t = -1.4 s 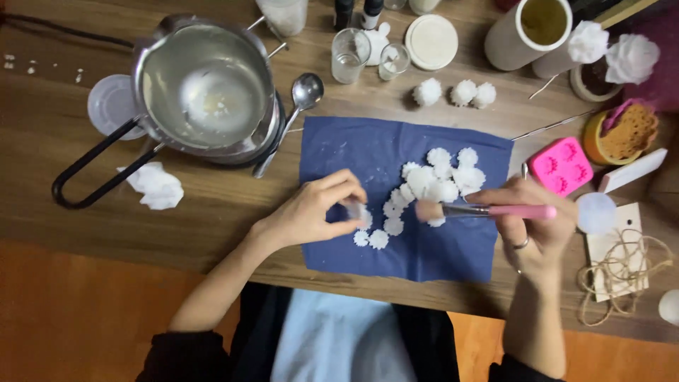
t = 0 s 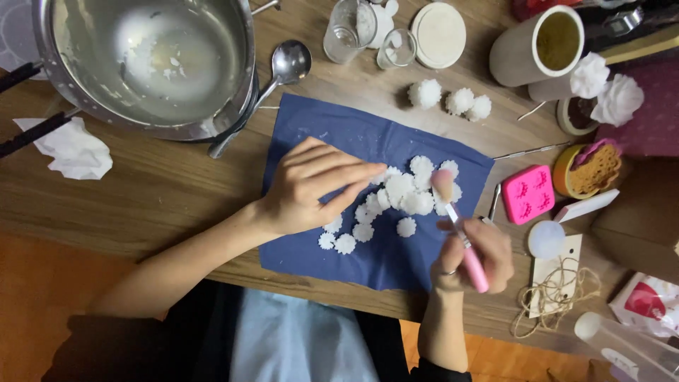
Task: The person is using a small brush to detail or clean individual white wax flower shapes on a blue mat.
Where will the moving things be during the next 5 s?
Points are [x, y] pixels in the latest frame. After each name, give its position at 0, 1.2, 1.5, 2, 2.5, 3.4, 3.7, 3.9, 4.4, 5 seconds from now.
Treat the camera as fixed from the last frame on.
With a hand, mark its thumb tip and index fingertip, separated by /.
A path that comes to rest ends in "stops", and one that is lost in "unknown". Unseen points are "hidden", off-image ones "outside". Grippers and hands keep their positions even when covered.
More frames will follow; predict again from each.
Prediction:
pink-handled brush: [459, 230] [402, 227] [409, 237] [400, 231] [401, 232] [407, 230] [404, 225] [388, 235] [402, 231] [408, 235]
left hand: [368, 179]/[386, 168] [371, 176]/[383, 175] [369, 179]/[377, 176] [367, 179]/[373, 174] [367, 182]/[378, 181] [368, 182]/[378, 170] [369, 177]/[380, 171] [369, 180]/[375, 174] [369, 185]/[377, 181] [372, 188]/[383, 183]
right hand: [451, 234]/[453, 224] [392, 216]/[389, 215] [395, 238]/[394, 229] [386, 217]/[386, 212] [391, 236]/[390, 224] [393, 231]/[395, 221] [390, 224]/[391, 216] [378, 224]/[375, 220] [390, 236]/[390, 224] [398, 241]/[400, 227]

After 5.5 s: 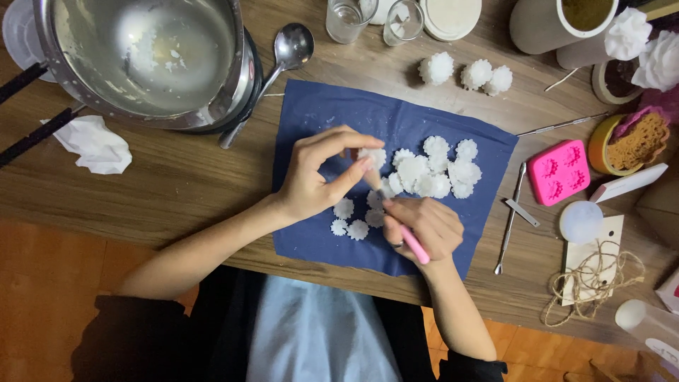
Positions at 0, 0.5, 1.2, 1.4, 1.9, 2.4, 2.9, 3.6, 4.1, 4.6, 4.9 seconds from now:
pink-handled brush: [398, 218] [399, 220] [389, 225] [399, 223] [419, 219] [413, 213] [503, 155] [511, 77] [490, 195] [419, 207] [408, 217]
white wax flower: [371, 158] [372, 157] [373, 157] [371, 147] [391, 175] [431, 154] [471, 133] [492, 77] [489, 72] stops
white wax flower: hidden hidden hidden hidden hidden hidden hidden hidden [356, 158] [377, 169] [374, 166]
left hand: [372, 159]/[381, 142] [368, 158]/[370, 135] [369, 163]/[374, 146] [369, 161]/[375, 125] [380, 181]/[393, 155] [378, 184]/[403, 179] [369, 205]/[368, 168] [344, 212]/[349, 203] [364, 162]/[366, 156] [374, 178]/[397, 150] [370, 176]/[388, 149]
right hand: [387, 215]/[387, 208] [387, 216]/[387, 211] [380, 221]/[382, 221] [391, 222]/[390, 216] [412, 234]/[414, 173] [382, 192]/[395, 174] [465, 145]/[500, 115] [491, 91]/[497, 60] [551, 197]/[509, 198] [412, 218]/[414, 204] [404, 226]/[402, 218]

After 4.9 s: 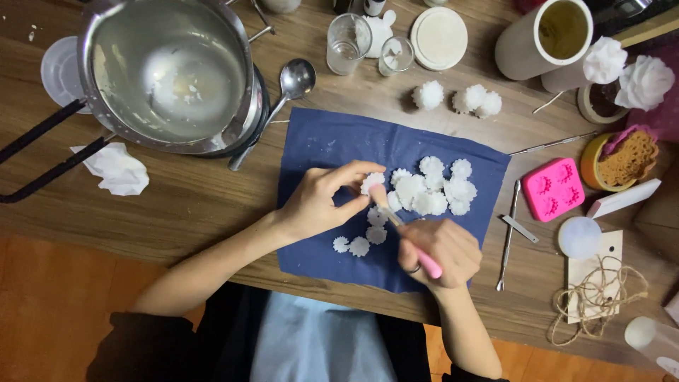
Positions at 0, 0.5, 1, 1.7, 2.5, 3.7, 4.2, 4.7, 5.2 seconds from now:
pink-handled brush: [404, 230] [409, 221] [402, 224] [400, 226] [380, 222] [406, 218] [404, 221] [396, 220] [375, 215]
white wax flower: [372, 184] [369, 184] [373, 182] [364, 182] [363, 170] [362, 172] [369, 179] [366, 173] [369, 178]
left hand: [369, 193]/[385, 168] [376, 193]/[389, 177] [371, 181]/[383, 177] [366, 182]/[371, 179] [364, 173]/[367, 160] [362, 175]/[364, 160] [367, 178]/[369, 167] [364, 176]/[370, 161] [367, 183]/[368, 157]
right hand: [400, 239]/[399, 232] [394, 230]/[402, 220] [398, 225]/[396, 219] [394, 239]/[394, 228] [384, 228]/[383, 226] [416, 228]/[415, 223] [423, 226]/[420, 227] [421, 231]/[419, 234] [378, 208]/[378, 198]

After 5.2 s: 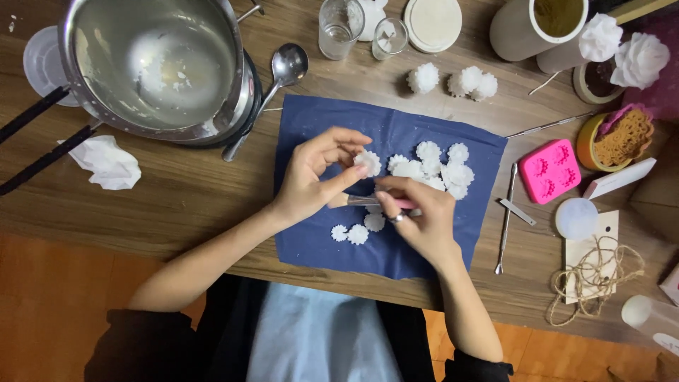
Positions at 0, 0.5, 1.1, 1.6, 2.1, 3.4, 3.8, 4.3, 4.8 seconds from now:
pink-handled brush: [373, 202] [443, 188] [406, 209] [409, 209] [404, 220] [417, 210] [454, 186] [421, 204] [423, 207]
left hand: [365, 169]/[365, 143] [374, 182]/[373, 150] [370, 182]/[379, 161] [371, 181]/[381, 163] [369, 180]/[380, 166] [368, 178]/[379, 166] [360, 169]/[374, 148] [367, 175]/[376, 163] [368, 173]/[383, 161]
right hand: [377, 195]/[377, 184] [460, 181]/[461, 192] [404, 229]/[403, 213] [413, 225]/[409, 214] [412, 234]/[403, 225] [423, 219]/[417, 213] [470, 186]/[457, 187] [422, 211]/[419, 207] [426, 214]/[421, 211]

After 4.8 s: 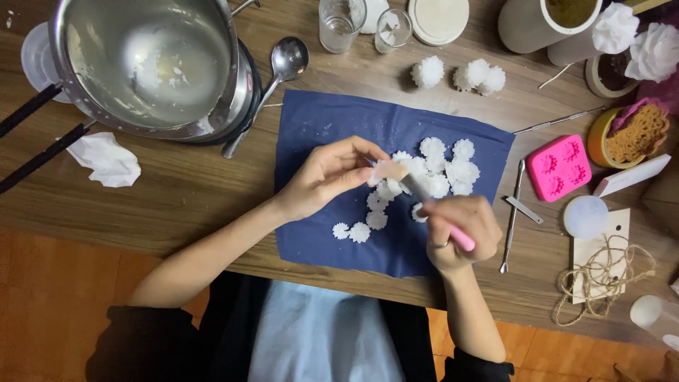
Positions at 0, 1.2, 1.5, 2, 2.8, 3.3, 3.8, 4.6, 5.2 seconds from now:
pink-handled brush: [428, 205] [424, 218] [384, 234] [420, 234] [438, 219] [549, 87] [525, 79] [438, 215] [429, 230]
white wax flower: [377, 172] [372, 163] [372, 165] [373, 178] [411, 202] [524, 79] [492, 80] [504, 78] [504, 78]
left hand: [371, 170]/[386, 157] [361, 156]/[379, 149] [363, 155]/[382, 152] [374, 177]/[386, 169] [372, 168]/[392, 172] [371, 205]/[373, 185] [379, 212]/[377, 183] [383, 201]/[386, 180] [386, 192]/[395, 173]
right hand: [431, 212]/[425, 209] [431, 221]/[420, 218] [388, 241]/[382, 236] [401, 218]/[400, 205] [396, 206]/[425, 177] [519, 101]/[534, 74] [497, 97]/[512, 60] [459, 208]/[428, 216] [430, 241]/[415, 227]

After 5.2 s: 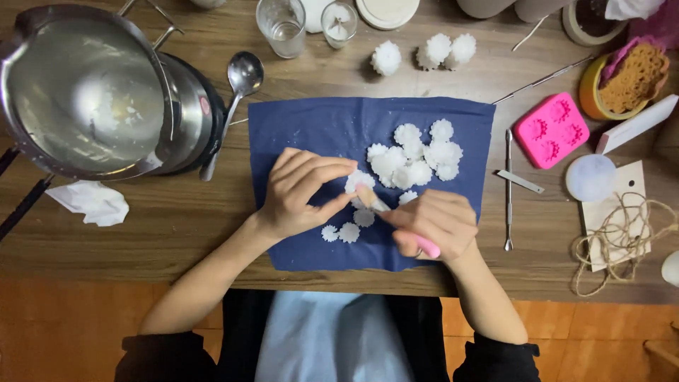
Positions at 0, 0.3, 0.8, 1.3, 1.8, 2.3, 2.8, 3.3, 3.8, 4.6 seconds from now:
pink-handled brush: [397, 221] [396, 219] [387, 210] [386, 210] [369, 222] [376, 205] [367, 215] [374, 213] [393, 207] [395, 206]
white wax flower: [360, 184] [358, 186] [344, 170] [344, 172] [337, 168] [329, 164] [328, 160] [333, 163] [342, 172] [332, 160]
left hand: [356, 188]/[356, 168] [357, 187]/[360, 174] [347, 182]/[348, 158] [345, 178]/[346, 171] [340, 173]/[339, 159] [331, 167]/[336, 155] [331, 168]/[325, 150] [333, 168]/[332, 151] [346, 179]/[347, 159] [333, 166]/[336, 145]
right hand: [396, 232]/[385, 219] [392, 240]/[387, 215] [383, 227]/[377, 209] [384, 230]/[382, 212] [368, 228]/[363, 217] [378, 216]/[370, 205] [367, 224]/[360, 212] [373, 223]/[367, 212] [395, 228]/[387, 206] [390, 231]/[387, 206]

